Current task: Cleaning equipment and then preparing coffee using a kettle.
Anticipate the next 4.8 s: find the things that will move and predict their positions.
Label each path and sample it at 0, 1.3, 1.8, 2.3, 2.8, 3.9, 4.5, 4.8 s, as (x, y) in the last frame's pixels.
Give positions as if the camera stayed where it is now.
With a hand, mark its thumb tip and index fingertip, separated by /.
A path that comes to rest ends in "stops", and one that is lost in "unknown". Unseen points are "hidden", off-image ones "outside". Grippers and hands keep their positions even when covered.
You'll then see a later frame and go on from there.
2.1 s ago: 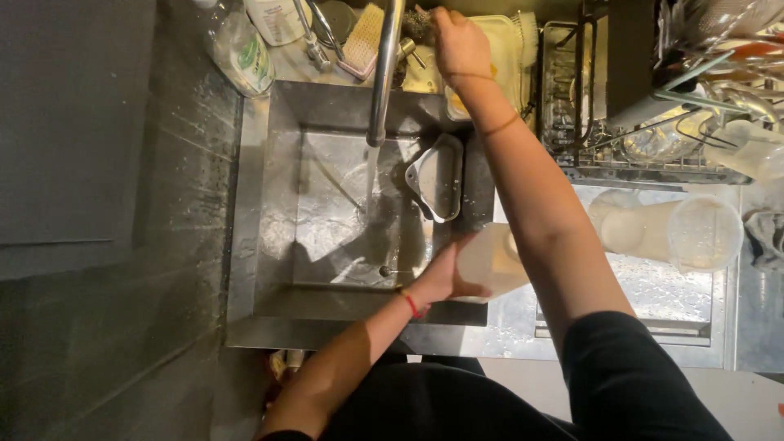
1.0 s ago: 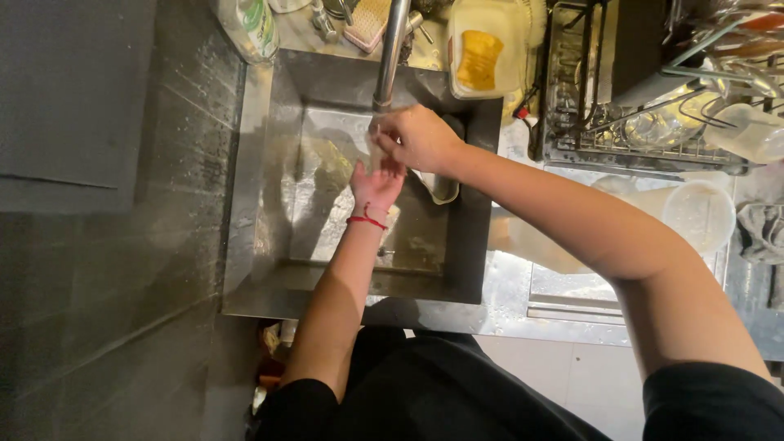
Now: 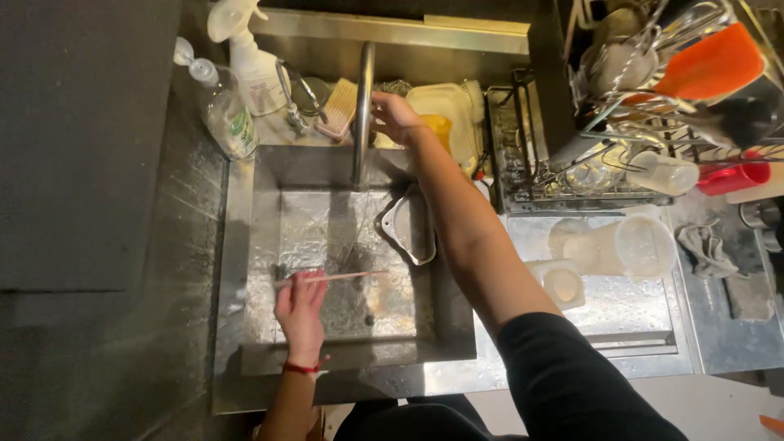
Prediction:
translucent square plastic bottle: (555, 284) (555, 284) (392, 284) (377, 297) (529, 292) hidden outside outside
clear plastic measuring jug: (622, 249) (622, 249) (622, 249) outside outside stops
thin pink straw: (333, 277) (658, 131) (658, 131) (658, 131) (658, 131) (658, 131) (658, 131) hidden
left hand: (307, 274)/(314, 269) (522, 341)/(499, 289) (364, 292)/(379, 278) (360, 309)/(364, 283) (515, 303)/(517, 288) (474, 407)/(462, 374) (488, 314)/(494, 281) (654, 420)/(660, 411)
right hand: (382, 82)/(372, 86) (660, 216)/(681, 197) (667, 291)/(680, 261) outside (729, 281)/(778, 247) unknown

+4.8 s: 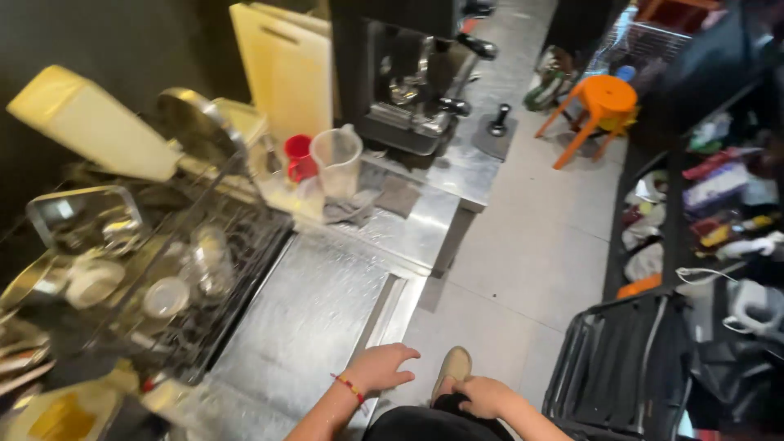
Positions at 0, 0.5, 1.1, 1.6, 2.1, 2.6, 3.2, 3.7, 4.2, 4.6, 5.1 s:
folded grey cloth: hidden (456, 73) (456, 73) (456, 73) (446, 78) outside (509, 2) outside outside (471, 82) (478, 92)
left hand: (410, 377)/(414, 357) (549, 298)/(554, 295) (538, 205)/(535, 203) (623, 71)/(622, 70) (454, 65)/(439, 68) outside outside (554, 21)/(548, 26) (574, 54)/(568, 61) (563, 83)/(555, 83) outside
right hand: (462, 412)/(451, 395) (554, 357)/(551, 350) (577, 248)/(572, 253) (619, 171)/(622, 179) (623, 69)/(623, 72) (542, 1)/outside outside outside (480, 1)/(473, 3) (493, 58)/(480, 57) outside

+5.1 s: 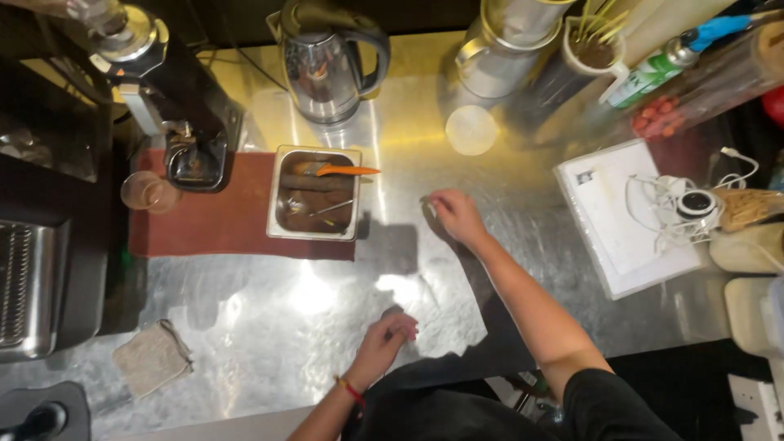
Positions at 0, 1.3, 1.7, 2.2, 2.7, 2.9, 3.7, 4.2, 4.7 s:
round white filter disc: (472, 130) (538, 279) (533, 286) stops
metal filter pot of coffee grounds: (524, 15) (494, 100) (464, 285) (465, 306) (484, 306) (492, 300) (472, 301) (458, 301) (458, 301)
steel pitcher with handle: (492, 66) (458, 163) (439, 315) (423, 308) stops
round metal lid with brass knob: (510, 42) (482, 149) (461, 323) (450, 342) (443, 328) (441, 322) (348, 334) (392, 301) (493, 309)
left hand: (404, 327)/(412, 323) (467, 206)/(463, 197) (434, 331)/(438, 330) (408, 335)/(412, 341) (406, 330)/(404, 346) (400, 329)/(393, 344) (283, 351)/(279, 376) (339, 309)/(323, 324) (470, 352)/(458, 352)
right hand: (431, 206)/(428, 201) (565, 257)/(559, 244) (514, 268)/(507, 246) (507, 287)/(503, 275) (535, 284)/(530, 278) (545, 281)/(540, 275) (519, 287)/(515, 281) (553, 306)/(546, 284) (541, 355)/(532, 340)

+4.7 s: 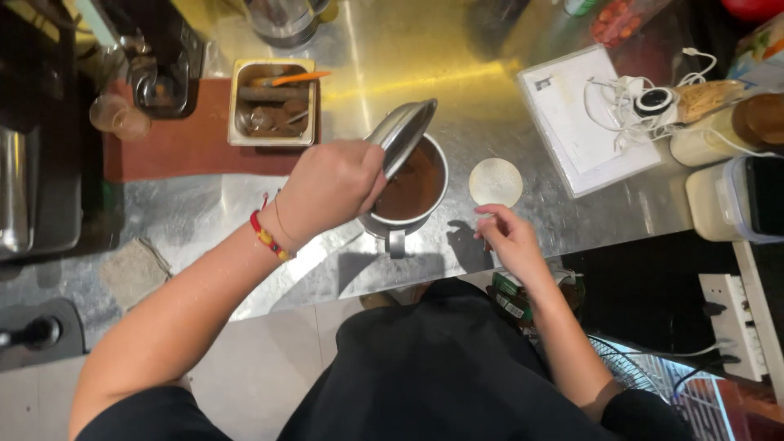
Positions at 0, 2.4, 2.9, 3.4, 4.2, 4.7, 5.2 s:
round metal lid with brass knob: (402, 135) (461, 127) stops
long metal fork: hidden hidden outside (562, 205) (284, 226) (262, 304) (244, 370)
steel electric kettle with black handle: (284, 20) (284, 20) (284, 20) (284, 20) (284, 20) outside outside
right hand: (481, 224)/(475, 214) outside outside (599, 137)/(602, 128) outside outside outside

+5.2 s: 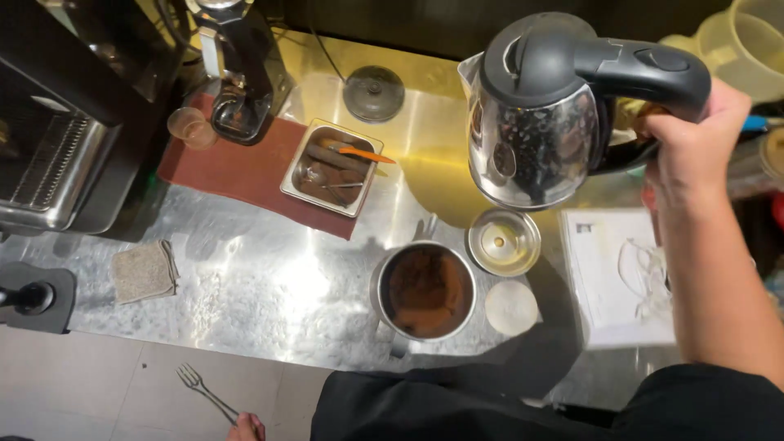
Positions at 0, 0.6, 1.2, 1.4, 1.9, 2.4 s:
long metal fork: (208, 393) (228, 354) (212, 360) (215, 356) (219, 346) (208, 340)
steel electric kettle with black handle: (541, 113) (532, 357) (545, 350) (558, 371) (544, 359) (551, 371)
left hand: (240, 403)/(256, 415) (257, 391)/(270, 408) (246, 398)/(259, 414) (249, 394)/(262, 409) (254, 384)/(266, 399) (245, 374)/(260, 390)
right hand: (650, 115)/(652, 79) (590, 323)/(598, 310) (604, 327)/(615, 305) (609, 339)/(619, 315) (607, 336)/(615, 307) (591, 340)/(601, 315)

